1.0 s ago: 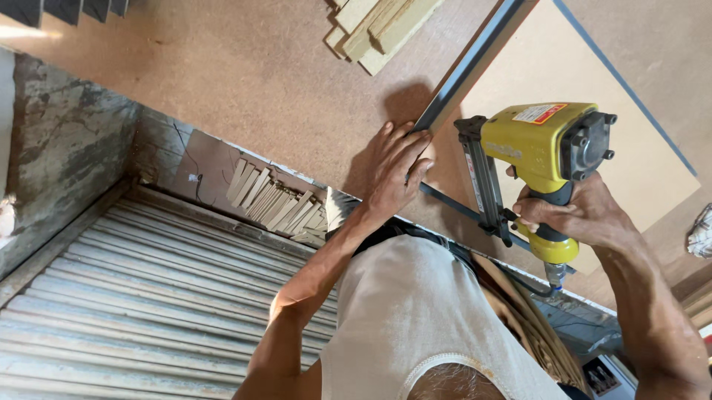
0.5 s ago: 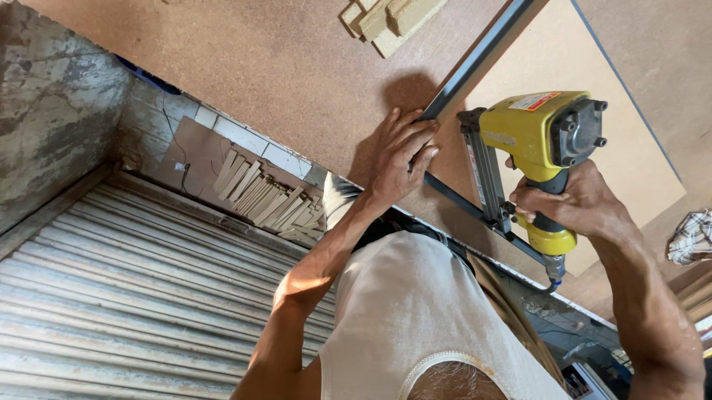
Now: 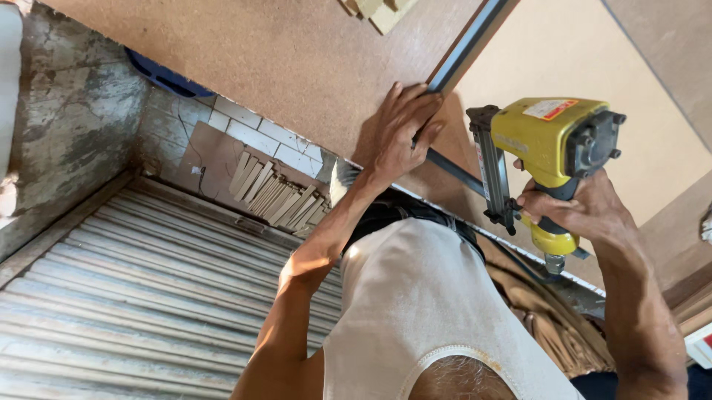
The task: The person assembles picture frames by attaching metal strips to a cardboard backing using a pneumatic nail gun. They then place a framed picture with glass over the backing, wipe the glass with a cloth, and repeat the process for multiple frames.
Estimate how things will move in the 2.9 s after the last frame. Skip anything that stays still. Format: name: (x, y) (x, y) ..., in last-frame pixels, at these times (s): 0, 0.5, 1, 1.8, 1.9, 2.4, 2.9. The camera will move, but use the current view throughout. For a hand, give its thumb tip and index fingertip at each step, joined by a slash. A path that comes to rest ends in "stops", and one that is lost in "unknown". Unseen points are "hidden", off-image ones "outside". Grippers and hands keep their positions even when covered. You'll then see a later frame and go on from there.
yellow pneumatic nail gun: (542, 144) (515, 183) (512, 189) (550, 241) (560, 239) (559, 234) (582, 253)
dark picture frame with tan backing board: (578, 89) (576, 104) (574, 110) (556, 127) stops
left hand: (442, 125)/(440, 102) (432, 119)/(460, 107) (431, 119)/(460, 106) (495, 173)/(519, 159) (496, 173)/(521, 158) (500, 170)/(523, 158) (503, 183)/(524, 157)
right hand: (529, 207)/(526, 174) (499, 231)/(500, 214) (494, 235)/(495, 225) (514, 275)/(522, 252) (522, 276)/(530, 249) (524, 277)/(530, 253) (547, 289)/(548, 278)

